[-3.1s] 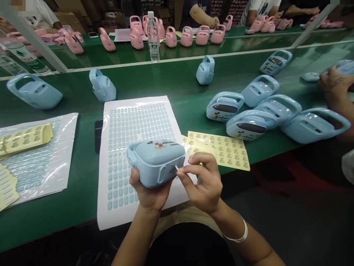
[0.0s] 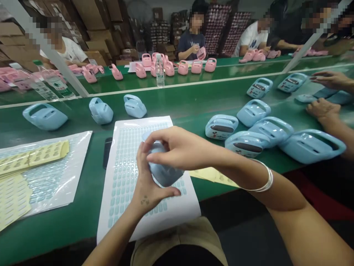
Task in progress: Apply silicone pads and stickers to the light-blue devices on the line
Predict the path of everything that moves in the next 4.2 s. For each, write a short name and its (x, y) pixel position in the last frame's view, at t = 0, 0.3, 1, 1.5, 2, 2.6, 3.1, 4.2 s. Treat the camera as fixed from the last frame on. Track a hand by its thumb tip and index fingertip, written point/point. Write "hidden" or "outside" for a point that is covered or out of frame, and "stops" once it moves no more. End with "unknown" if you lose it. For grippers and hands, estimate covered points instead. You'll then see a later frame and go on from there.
light-blue device with handle: (164, 166) (155, 178) (145, 183) (156, 175) (159, 176) (158, 181) (133, 182) (129, 197)
left hand: (175, 185)/(149, 147) (154, 190)/(150, 162) (123, 188)/(140, 166) (133, 171)/(155, 159) (137, 172)/(160, 160) (139, 180)/(156, 163) (109, 186)/(127, 165) (96, 211)/(121, 187)
right hand: (149, 159)/(144, 159) (188, 142)/(184, 139) (201, 168)/(204, 173) (173, 185)/(174, 187) (175, 179)/(175, 181) (178, 186)/(178, 189) (198, 167)/(200, 170) (165, 215)/(164, 213)

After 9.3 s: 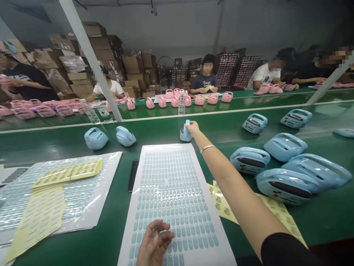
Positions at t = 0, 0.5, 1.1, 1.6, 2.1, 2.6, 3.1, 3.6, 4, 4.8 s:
light-blue device with handle: (249, 160) (248, 160) (197, 197) (150, 209) (163, 214) (181, 248) (172, 247) (155, 265) (151, 232) outside
left hand: (158, 230)/(159, 221) (178, 236)/(178, 225) (175, 216)/(174, 191) (133, 221)/(143, 205) (145, 220)/(156, 207) (158, 244)/(174, 225) (149, 242)/(162, 222) (143, 225)/(155, 210) (129, 239)/(148, 209) (157, 260)/(174, 230)

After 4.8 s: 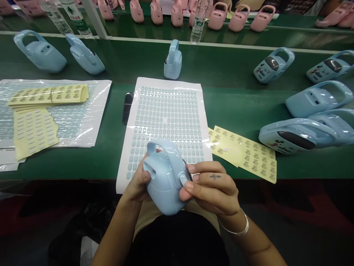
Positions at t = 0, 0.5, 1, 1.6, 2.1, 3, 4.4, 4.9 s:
light-blue device with handle: (166, 179) (165, 179) (178, 188) (210, 48) stops
light-blue device with handle: (294, 137) (294, 137) (294, 137) (294, 137) (296, 132) (145, 135) (181, 167) (175, 167)
left hand: (148, 173)/(166, 156) (148, 170)/(162, 152) (156, 153)/(183, 151) (145, 154)/(153, 152) (185, 155)/(186, 150) (125, 136)/(146, 131) (157, 164)/(173, 159) (156, 168)/(164, 150)
right hand: (181, 189)/(185, 187) (181, 191)/(182, 187) (205, 146)/(180, 142) (201, 31)/(204, 34) (303, 126)/(312, 111) (175, 171)/(172, 163) (208, 170)/(211, 172) (203, 172)/(204, 174)

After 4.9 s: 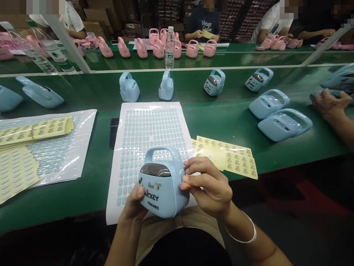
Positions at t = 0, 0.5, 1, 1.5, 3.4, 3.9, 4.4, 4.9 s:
light-blue device with handle: (163, 184) (163, 181) (143, 183) (116, 173) (167, 159) (172, 79) (164, 88) (164, 88)
light-blue device with handle: (214, 83) (214, 83) (214, 83) (214, 83) (214, 83) (214, 83) (197, 78) (158, 167)
left hand: (145, 188)/(152, 169) (144, 177)/(153, 165) unknown
right hand: (183, 184)/(183, 185) (189, 210)/(179, 174) (180, 163)/(153, 164) (146, 201)/(149, 201) (170, 135)/(172, 128) (168, 72)/(171, 71) (203, 79)/(205, 80) (170, 132)/(163, 136)

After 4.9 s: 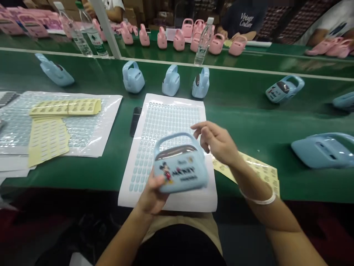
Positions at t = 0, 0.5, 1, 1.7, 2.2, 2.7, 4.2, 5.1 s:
light-blue device with handle: (180, 166) (145, 152) (175, 184) (175, 192) (173, 192) (116, 172) (174, 198) (179, 181)
left hand: (166, 175)/(170, 155) (128, 161)/(138, 146) (149, 186)/(169, 167) (147, 198)/(158, 178) unknown
right hand: (198, 133)/(188, 135) (151, 190)/(155, 192) (204, 191)/(202, 188) (201, 189)/(203, 188) (204, 182)/(179, 166) (145, 195)/(151, 192) (198, 214)/(197, 212) (199, 219)/(185, 181)

